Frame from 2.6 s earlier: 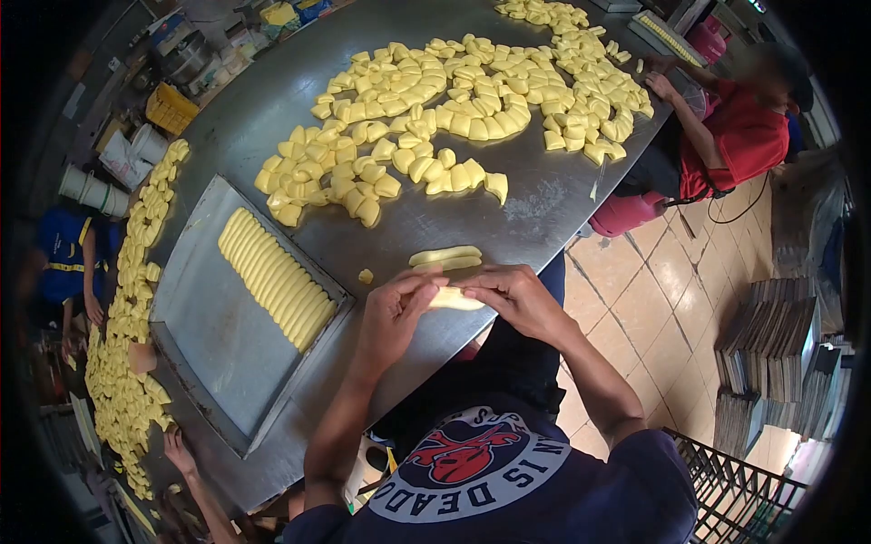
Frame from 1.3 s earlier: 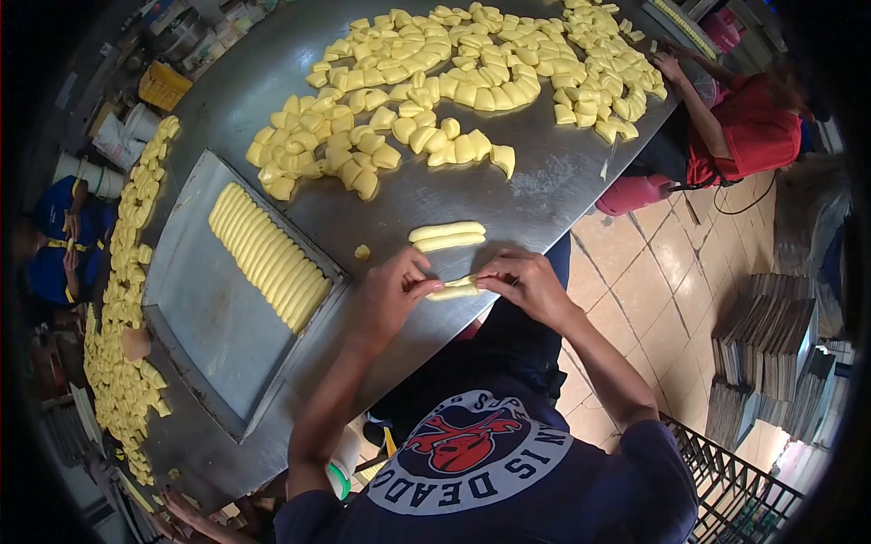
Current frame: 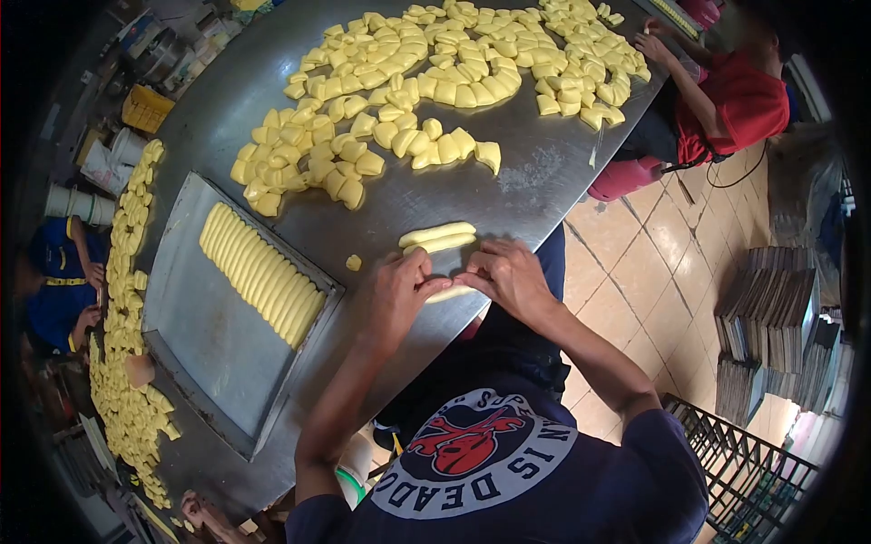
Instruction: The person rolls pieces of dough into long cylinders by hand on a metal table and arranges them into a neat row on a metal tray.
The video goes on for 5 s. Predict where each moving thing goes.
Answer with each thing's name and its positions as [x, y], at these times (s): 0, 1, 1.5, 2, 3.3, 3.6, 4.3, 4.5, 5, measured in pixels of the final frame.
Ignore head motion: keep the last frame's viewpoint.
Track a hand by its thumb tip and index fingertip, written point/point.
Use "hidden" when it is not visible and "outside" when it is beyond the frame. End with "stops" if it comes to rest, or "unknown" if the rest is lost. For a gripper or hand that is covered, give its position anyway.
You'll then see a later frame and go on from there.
yellow dough roll: [449, 291] [450, 285] [449, 280] [450, 278] [439, 256] [428, 259] [202, 259] [198, 229] [210, 229]
pair of yellow dough rolls: [437, 238] [437, 238] [437, 238] [437, 238] [436, 237] [422, 244] [186, 248] [186, 221] [199, 224]
left hand: [449, 285]/[423, 271] [442, 278]/[406, 268] [435, 273]/[399, 268] [423, 273]/[399, 269] [414, 248]/[407, 231] [410, 249]/[404, 235] [181, 273]/[178, 252] [183, 241]/[177, 227] [198, 235]/[193, 223]
right hand: [460, 283]/[475, 270] [456, 274]/[488, 263] [455, 267]/[490, 258] [463, 265]/[493, 255] [457, 241]/[465, 222] [443, 239]/[448, 222] [206, 229]/[191, 215] [201, 206]/[187, 198] [215, 208]/[198, 195]

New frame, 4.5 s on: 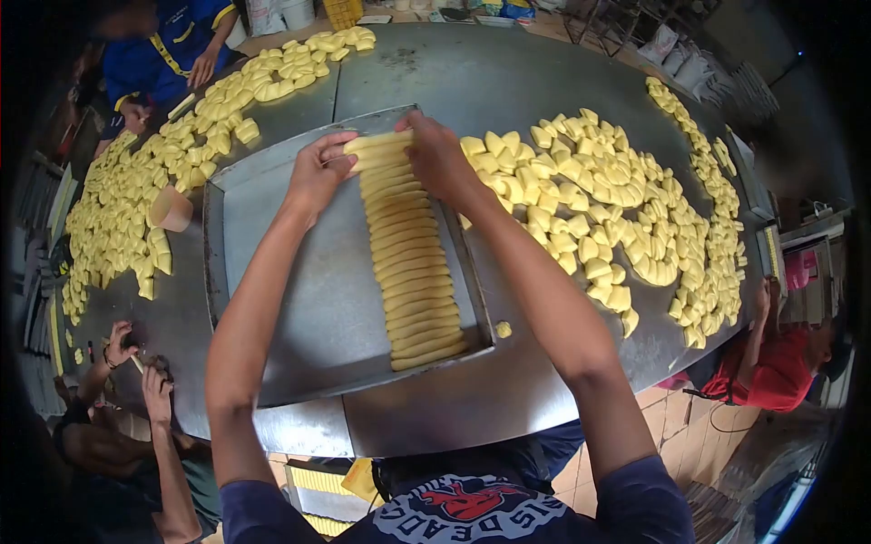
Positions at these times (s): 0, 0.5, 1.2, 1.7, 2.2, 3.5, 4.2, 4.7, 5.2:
yellow dough roll: [382, 162] [377, 168] [407, 167] stops
pair of yellow dough rolls: [380, 144] [373, 153] [404, 153] stops
yellow dough piece: [629, 321] [629, 321] [629, 321] [629, 321] [629, 321] [573, 375] [565, 372] [566, 385] [562, 383]
left hand: [356, 156]/[358, 136] [364, 161]/[365, 145] [396, 182]/[372, 147] [404, 144]/[404, 137] [410, 146]/[406, 132] [598, 392]/[599, 375] [586, 394]/[597, 372] [591, 394]/[598, 386] [585, 387]/[582, 381]
right hand: [408, 149]/[403, 127] [398, 155]/[395, 128] [478, 248]/[480, 203] [472, 283]/[479, 244] [482, 290]/[497, 253] [600, 404]/[614, 380] [597, 405]/[606, 378] [611, 392]/[615, 378] [598, 398]/[598, 386]

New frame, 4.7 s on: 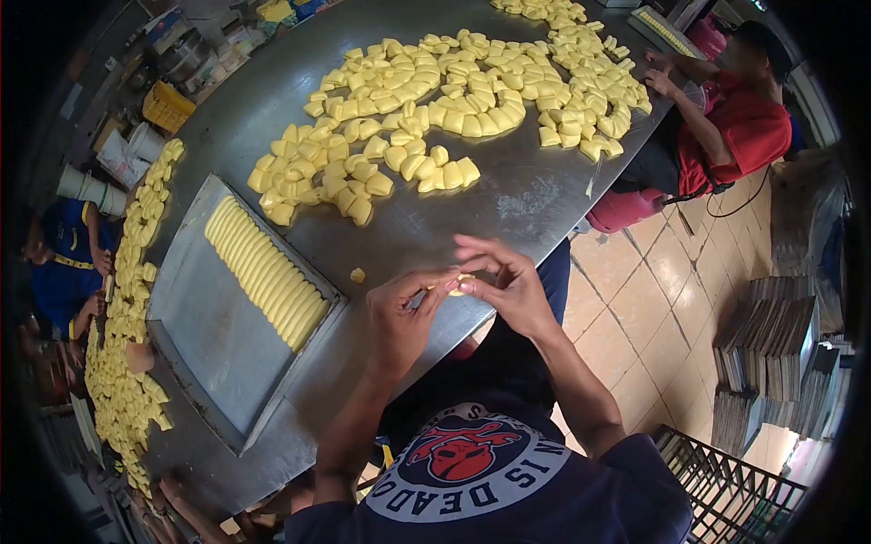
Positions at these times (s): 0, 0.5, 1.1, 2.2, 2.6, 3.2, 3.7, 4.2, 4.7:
left hand: [447, 282]/[448, 271] [451, 277]/[449, 273] [451, 288]/[430, 275] [452, 288]/[433, 272] [449, 291]/[426, 272] [451, 286]/[425, 272] [452, 279]/[419, 268] [441, 281]/[413, 273] [434, 276]/[411, 274]
right hand: [461, 267]/[456, 251] [466, 281]/[461, 268] [464, 293]/[476, 274] [479, 286]/[481, 276] [478, 284]/[494, 274] [465, 282]/[490, 268] [461, 278]/[486, 266] [466, 279]/[495, 267] [469, 271]/[499, 262]

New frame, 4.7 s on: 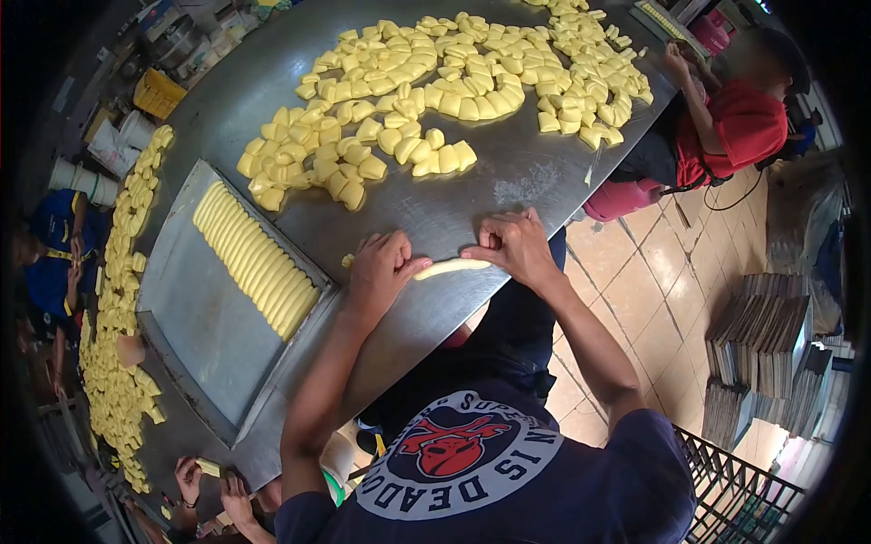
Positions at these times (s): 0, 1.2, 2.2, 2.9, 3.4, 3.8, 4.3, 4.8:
yellow dough piece: [452, 267] [437, 238] stops
yellow dough piece: [465, 154] [459, 157] [440, 252] [446, 271] [444, 272] [446, 294] stops
left hand: [428, 262]/[404, 260] [454, 277]/[443, 231] [442, 256]/[440, 229] [441, 268]/[442, 253] [439, 283]/[441, 264] [431, 289]/[429, 282] [432, 281]/[402, 267] [436, 289]/[418, 270]
right hand: [464, 258]/[495, 249] [458, 152]/[463, 129] [455, 268]/[449, 239] [459, 271]/[455, 254] [461, 282]/[454, 268] [452, 291]/[451, 280] [456, 278]/[479, 255] [462, 285]/[481, 275]

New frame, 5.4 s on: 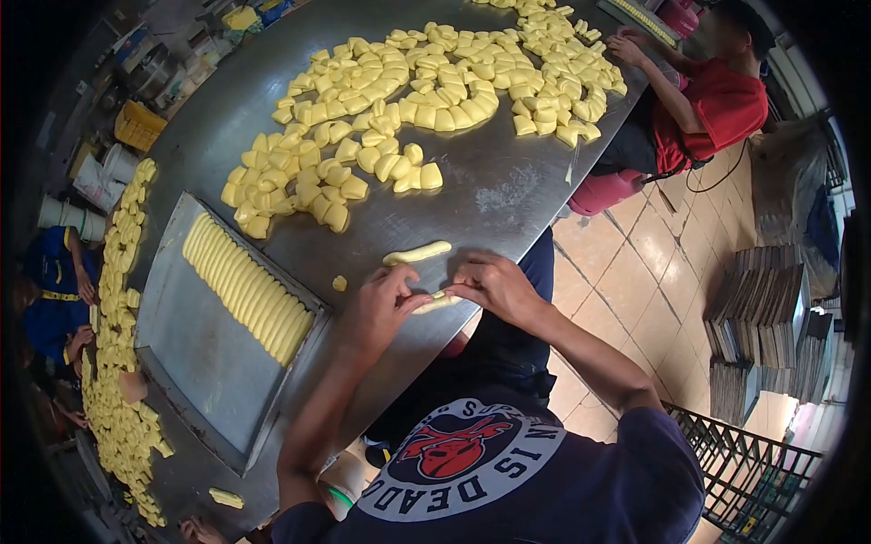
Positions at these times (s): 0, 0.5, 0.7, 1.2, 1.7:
left hand: [428, 302]/[413, 278] [439, 300]/[417, 282] [432, 296]/[409, 279] [429, 294]/[396, 280] [425, 289]/[390, 282]
right hand: [448, 298]/[463, 284] [451, 303]/[458, 288] [445, 291]/[463, 277] [439, 289]/[472, 274] [438, 282]/[474, 265]

